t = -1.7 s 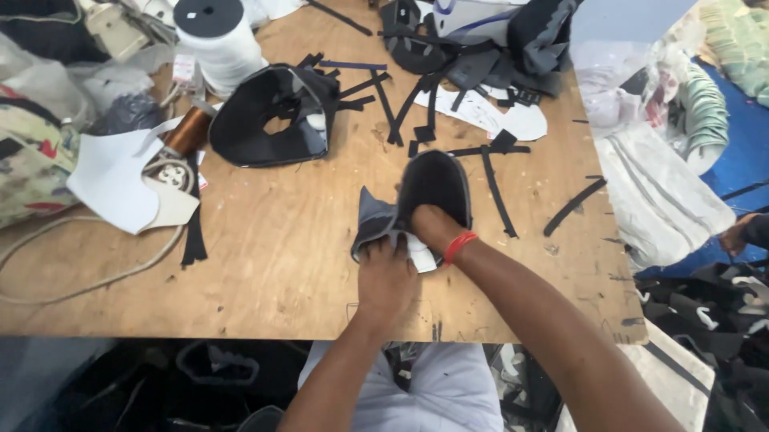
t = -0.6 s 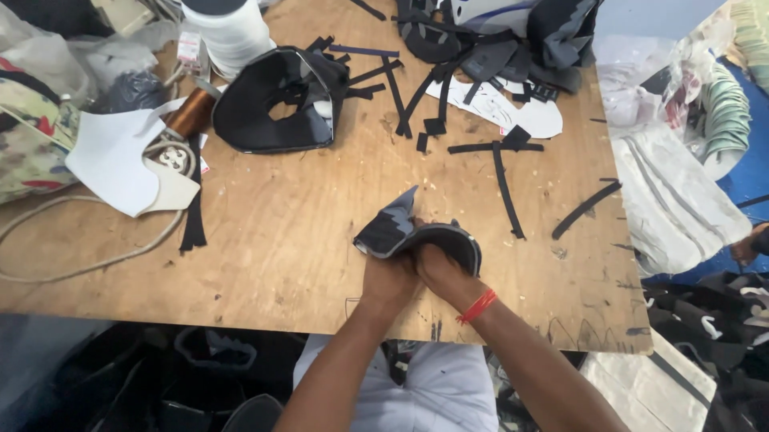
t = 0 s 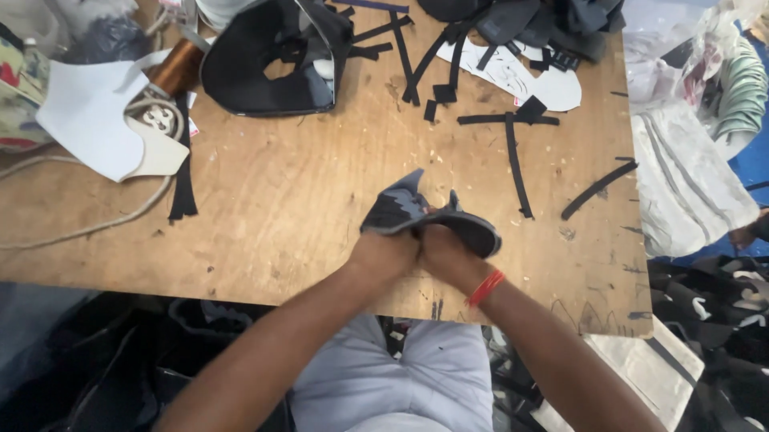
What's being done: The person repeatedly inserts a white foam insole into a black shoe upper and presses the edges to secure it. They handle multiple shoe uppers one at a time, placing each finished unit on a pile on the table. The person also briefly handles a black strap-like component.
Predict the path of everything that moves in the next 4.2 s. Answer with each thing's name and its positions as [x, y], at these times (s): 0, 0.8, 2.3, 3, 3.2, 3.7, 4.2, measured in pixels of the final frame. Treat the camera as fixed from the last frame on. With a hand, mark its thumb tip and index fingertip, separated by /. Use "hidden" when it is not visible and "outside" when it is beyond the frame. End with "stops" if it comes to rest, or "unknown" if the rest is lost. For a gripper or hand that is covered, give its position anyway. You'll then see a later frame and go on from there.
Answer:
black and grey shoe upper: [427, 218] [406, 206] [413, 234] [429, 214] [423, 213] [415, 211] [340, 214]
left hand: [419, 229]/[425, 220] [383, 261]/[399, 242] [401, 258]/[405, 226] [396, 266]/[395, 262] [392, 262]/[394, 253] [415, 259]/[414, 253] [356, 221]/[359, 208]
right hand: [415, 247]/[413, 246] [422, 243]/[413, 213] [429, 248]/[417, 216] [444, 221]/[434, 210] [448, 234]/[437, 215] [379, 259]/[382, 209] [378, 235]/[374, 221]

